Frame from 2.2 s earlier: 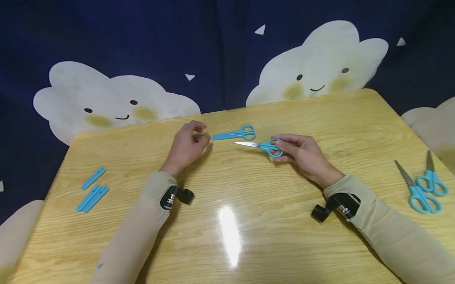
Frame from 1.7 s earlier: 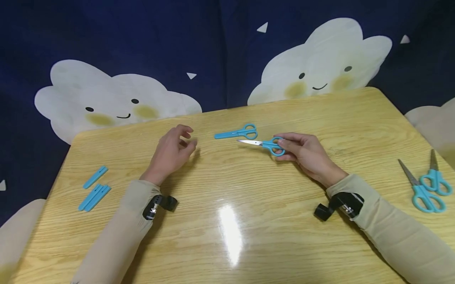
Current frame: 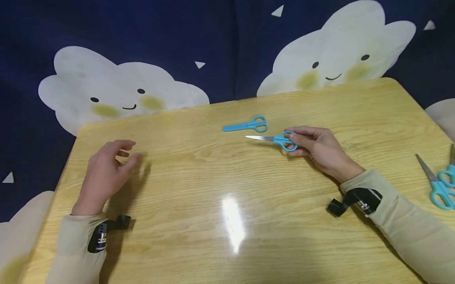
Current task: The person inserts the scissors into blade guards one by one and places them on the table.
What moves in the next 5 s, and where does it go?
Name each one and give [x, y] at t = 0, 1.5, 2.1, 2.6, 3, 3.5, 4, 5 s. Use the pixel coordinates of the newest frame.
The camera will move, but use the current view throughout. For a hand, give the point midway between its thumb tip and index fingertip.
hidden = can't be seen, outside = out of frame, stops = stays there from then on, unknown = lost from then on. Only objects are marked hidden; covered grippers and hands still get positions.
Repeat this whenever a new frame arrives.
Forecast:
blue plastic blade guard: [106, 191] [106, 191] [106, 191] [106, 191] [106, 188] [108, 187] [114, 184] [121, 173]
left hand: [141, 149] [113, 167] [116, 169] [116, 172] [111, 179] [116, 183] [121, 182] [124, 170]

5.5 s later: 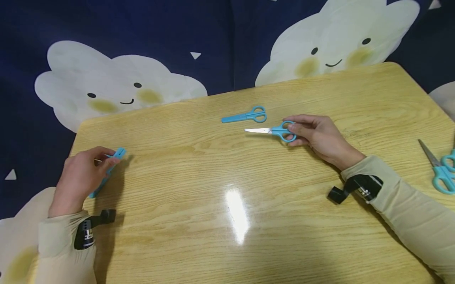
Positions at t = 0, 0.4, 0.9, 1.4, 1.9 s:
blue plastic blade guard: [117, 158] [119, 153] [130, 149] [142, 144] hidden
left hand: [119, 157] [119, 154] [128, 151] [139, 147] unknown

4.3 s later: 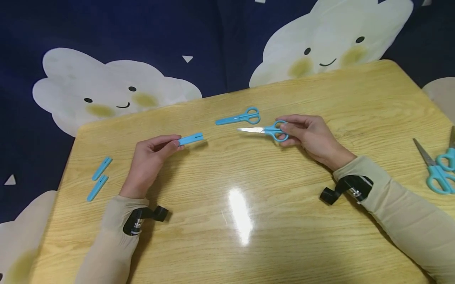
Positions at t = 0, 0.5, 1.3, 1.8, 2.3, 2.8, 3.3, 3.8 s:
small blue-handled scissors: [267, 130] [263, 131] [261, 135] [261, 136] [261, 137] [261, 137] [261, 137] hidden
blue plastic blade guard: [190, 140] [200, 139] [209, 142] [214, 142] [218, 142] [217, 141] [217, 142] hidden
left hand: [182, 139] [192, 139] [201, 142] [206, 141] stops

